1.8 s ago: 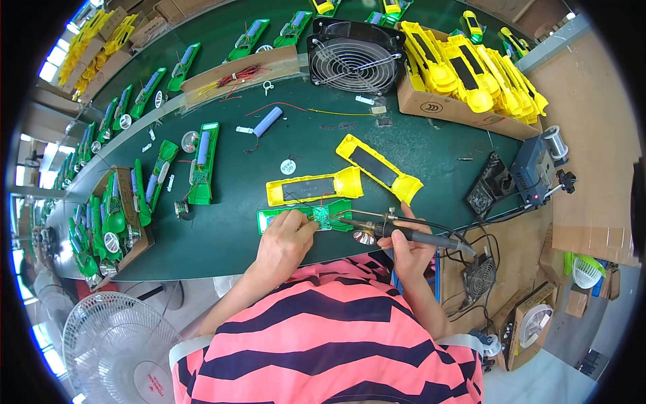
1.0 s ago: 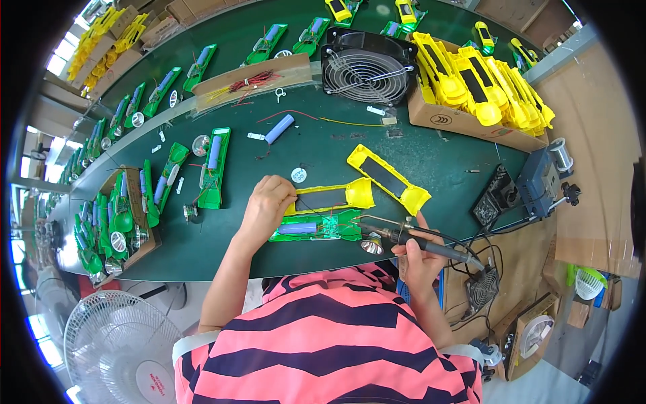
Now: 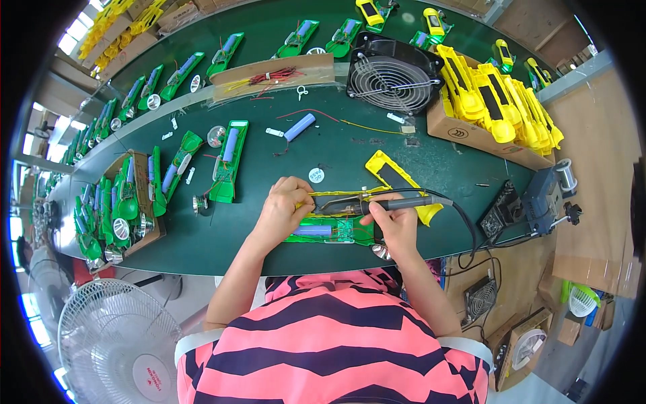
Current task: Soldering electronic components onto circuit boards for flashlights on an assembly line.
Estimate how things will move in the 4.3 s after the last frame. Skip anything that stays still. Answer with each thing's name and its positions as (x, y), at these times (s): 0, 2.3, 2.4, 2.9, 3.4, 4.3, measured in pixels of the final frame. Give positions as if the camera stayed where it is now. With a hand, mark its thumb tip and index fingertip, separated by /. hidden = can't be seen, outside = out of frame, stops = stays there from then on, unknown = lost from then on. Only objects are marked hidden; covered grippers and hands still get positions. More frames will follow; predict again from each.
soldering iron: (389, 205) (430, 216) (429, 215) (428, 209) (425, 229) (428, 220)
yellow flashlight shell with solar panel: (343, 203) (339, 202) (338, 203) (333, 194) (292, 20) (321, 21)
green flashlight shell with battery and circuit board: (328, 231) (328, 231) (328, 231) (338, 210) (298, 27) (327, 26)
green flashlight shell with battery and circuit board: (298, 38) (298, 38) (298, 38) (298, 38) (298, 38) (325, 229)
left hand: (307, 206)/(306, 203) (290, 193)/(296, 180) (293, 197)/(298, 186) (298, 215)/(280, 197) (285, 44)/(271, 32) (338, 241)/(365, 228)
right hand: (370, 205)/(369, 202) (414, 216)/(432, 196) (415, 216)/(433, 196) (414, 212)/(431, 192) (412, 231)/(427, 213) (413, 221)/(430, 205)

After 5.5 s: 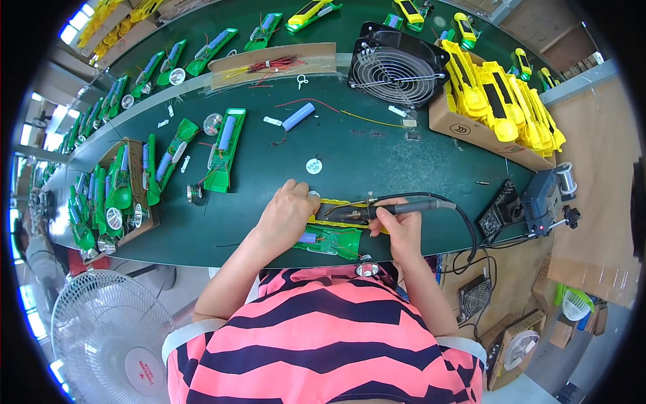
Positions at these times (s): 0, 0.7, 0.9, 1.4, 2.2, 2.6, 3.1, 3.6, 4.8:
soldering iron: (394, 209) (393, 215) (414, 230) (401, 221) (393, 215) (398, 225) (402, 211) (410, 220) (384, 211)
yellow flashlight shell with solar panel: (343, 214) (343, 215) (347, 215) (349, 216) (339, 208) (318, 212) (318, 212) (317, 212) (338, 183)
green flashlight shell with battery and circuit board: (321, 240) (321, 240) (321, 240) (321, 240) (313, 239) (305, 239) (305, 239) (305, 239) (326, 216)
left hand: (306, 210)/(308, 210) (305, 210)/(308, 211) (304, 210)/(307, 211) (300, 211)/(305, 211) (336, 238)/(347, 225) (321, 220)/(325, 218) (322, 217)/(324, 215) (322, 217)/(323, 216) (338, 222)/(338, 213)
right hand: (377, 209)/(376, 204) (380, 215)/(379, 208) (397, 228)/(401, 216) (382, 237)/(401, 211) (375, 227)/(384, 201) (377, 228)/(387, 209) (381, 216)/(382, 207) (389, 221)/(390, 212) (365, 236)/(379, 196)

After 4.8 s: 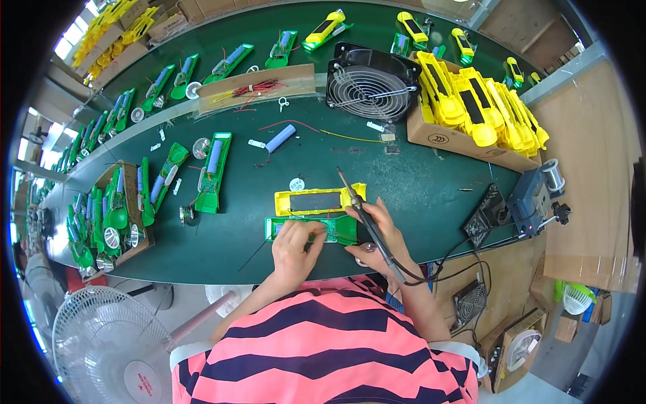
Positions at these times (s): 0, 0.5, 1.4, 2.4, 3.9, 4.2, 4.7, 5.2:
soldering iron: (367, 222) (398, 260) (396, 253) (397, 259) (401, 242) (410, 247) (437, 248) (535, 172)
yellow flashlight shell with solar panel: (320, 201) (320, 201) (320, 201) (320, 201) (320, 201) (320, 201) (318, 193) (288, 69)
green flashlight shell with battery and circuit board: (311, 230) (312, 227) (311, 227) (311, 226) (311, 225) (311, 227) (319, 224) (306, 74)
left hand: (323, 236)/(322, 227) (316, 233)/(314, 230) (315, 230)/(315, 229) (268, 240)/(257, 241) (309, 248)/(318, 235) (310, 248)/(318, 236) (272, 201)/(278, 187) (264, 113)/(244, 92)
right hand: (350, 248)/(361, 208) (380, 257)/(386, 247) (380, 249)/(384, 238) (382, 255)/(385, 247) (384, 240)/(387, 232) (399, 244)/(402, 235) (426, 244)/(434, 230) (524, 166)/(533, 158)

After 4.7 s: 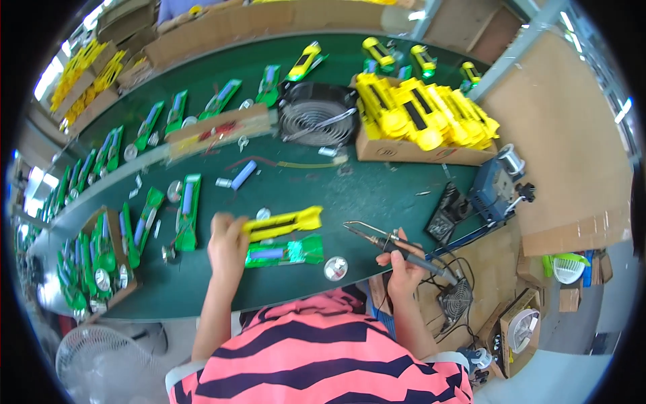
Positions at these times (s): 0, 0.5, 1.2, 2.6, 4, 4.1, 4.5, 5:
soldering iron: (402, 255) (487, 159) (475, 137) (355, 247) (335, 243) (336, 243) (350, 252) (349, 257)
yellow flashlight shell with solar panel: (280, 224) (235, 116) (216, 79) stops
green flashlight shell with battery and circuit board: (284, 252) (253, 124) (224, 80) stops
yellow flashlight shell with solar panel: hidden hidden hidden (314, 224) (291, 256) stops
green flashlight shell with battery and circuit board: (221, 100) (221, 100) (231, 100) (267, 270) stops
left hand: (238, 238)/(242, 224) (219, 157)/(197, 140) (247, 91)/(235, 84) (310, 265)/(315, 255) (258, 260)/(262, 260) stops
right hand: (390, 253)/(396, 238) (475, 156)/(482, 146) (464, 140)/(465, 126) (346, 250)/(349, 233) (315, 247)/(314, 243) (315, 247)/(314, 243) (334, 256)/(334, 243) (332, 271)/(338, 243)

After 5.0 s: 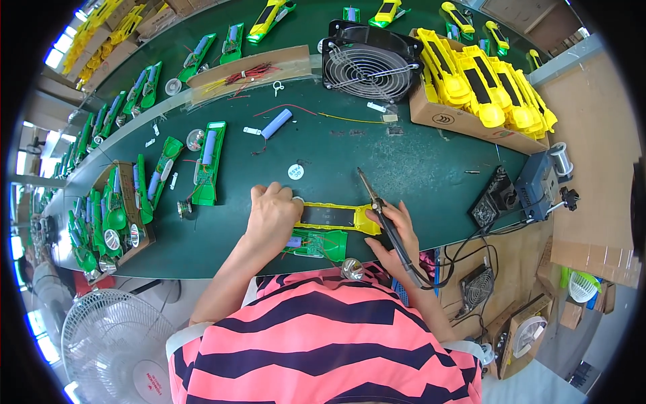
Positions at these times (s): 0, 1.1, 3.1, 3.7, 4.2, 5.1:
soldering iron: (390, 228) (378, 222) (361, 229) (386, 239) (399, 250) (407, 245)
yellow flashlight shell with solar panel: (333, 217) (310, 211) (316, 201) (318, 187) stops
green flashlight shell with battery and circuit board: (308, 243) (308, 243) (311, 231) (311, 220) stops
left hand: (293, 213)/(291, 214) (311, 219)/(315, 216) (290, 237)/(285, 221) (322, 228)/(323, 222) (315, 228)/(313, 225) (313, 225)/(311, 223)
right hand: (368, 239)/(382, 211) (355, 227)/(363, 203) (342, 250)/(353, 209) (365, 244)/(377, 225) (378, 247)/(384, 232) (386, 242)/(391, 228)

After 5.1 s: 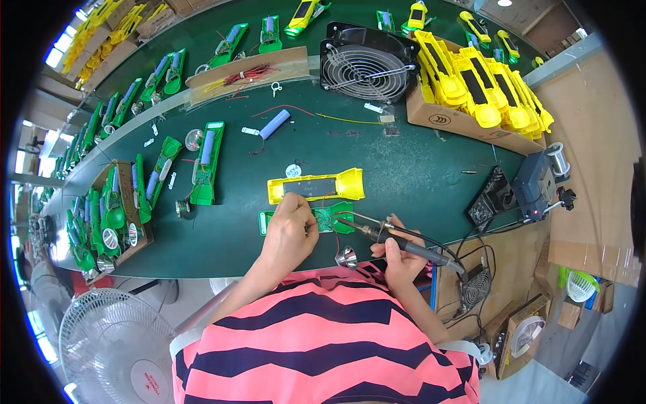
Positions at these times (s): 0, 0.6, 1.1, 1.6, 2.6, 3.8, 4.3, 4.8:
soldering iron: (404, 244) (408, 243) (403, 240) (403, 232) (406, 228) (406, 231) (400, 230) (407, 233)
left hand: (310, 225)/(308, 223) (309, 223)/(311, 214) (295, 247)/(309, 237) (307, 240)/(320, 230) stops
right hand: (383, 242)/(388, 228) (388, 240)/(392, 226) (385, 237)/(387, 224) (388, 231)/(391, 221) (390, 226)/(391, 217) (389, 229)/(390, 218) (384, 227)/(384, 215) (390, 230)/(390, 219)

